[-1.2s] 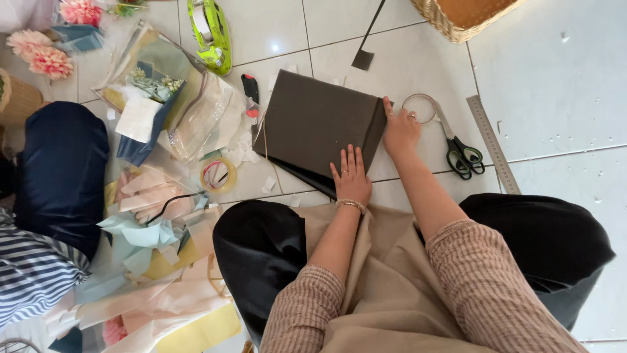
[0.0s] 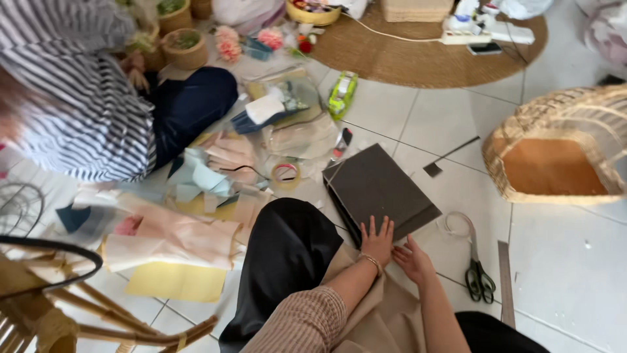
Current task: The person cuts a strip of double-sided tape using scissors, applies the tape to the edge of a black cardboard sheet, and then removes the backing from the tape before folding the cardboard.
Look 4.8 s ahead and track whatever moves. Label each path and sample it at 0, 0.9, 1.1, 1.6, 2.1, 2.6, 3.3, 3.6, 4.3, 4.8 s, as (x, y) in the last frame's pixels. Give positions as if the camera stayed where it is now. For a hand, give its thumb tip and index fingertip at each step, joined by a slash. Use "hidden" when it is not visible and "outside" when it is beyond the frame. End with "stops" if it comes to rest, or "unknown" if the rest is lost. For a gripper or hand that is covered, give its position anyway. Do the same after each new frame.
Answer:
black cardboard sheet: (380, 194) (422, 165) (432, 165) (432, 167) (432, 173) (413, 203) (414, 215) (412, 214) (408, 204) (470, 197)
thin tape backing strip: (335, 174) (373, 132) (389, 127) (360, 134) hidden hidden hidden hidden hidden hidden
left hand: (391, 246)/(392, 222) (385, 227)/(382, 221) (394, 226)/(385, 211) (352, 145)/(351, 146) (328, 166)/(326, 162) (352, 183)/(349, 188) (351, 186)/(347, 193) (350, 187)/(345, 194) (353, 181)/(351, 190) (362, 224)/(353, 226)
right hand: (408, 234)/(406, 245) (426, 225)/(429, 224) (434, 227)/(438, 226) (444, 228)/(448, 226) (456, 230)/(459, 224) (468, 230)/(475, 223) (473, 225)/(484, 224) (521, 237)/(489, 227) (463, 230)/(454, 244) (492, 250)/(474, 254)

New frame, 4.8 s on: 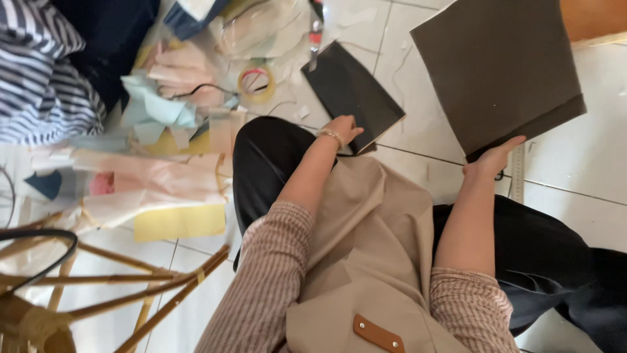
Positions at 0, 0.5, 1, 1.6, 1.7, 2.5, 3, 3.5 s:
black cardboard sheet: (500, 69) (464, 88) (414, 73) (359, 45) (358, 48) (423, 50) (426, 67) (411, 76)
curled white tape backing: hidden hidden hidden (461, 107) (462, 107) (532, 106) stops
left hand: (362, 129)/(353, 132) (367, 129)/(357, 129) (368, 99)/(355, 99) (329, 83)/(318, 91) (327, 85)/(317, 92) (352, 87)/(341, 86) (343, 85)/(336, 80) (346, 87)/(336, 87)
right hand: (526, 136)/(499, 140) (502, 131)/(480, 130) (468, 111)/(445, 132) (455, 131)/(474, 114) (467, 125)/(478, 108) (479, 92)/(475, 93) (497, 94)/(481, 102) (479, 97)/(468, 105)

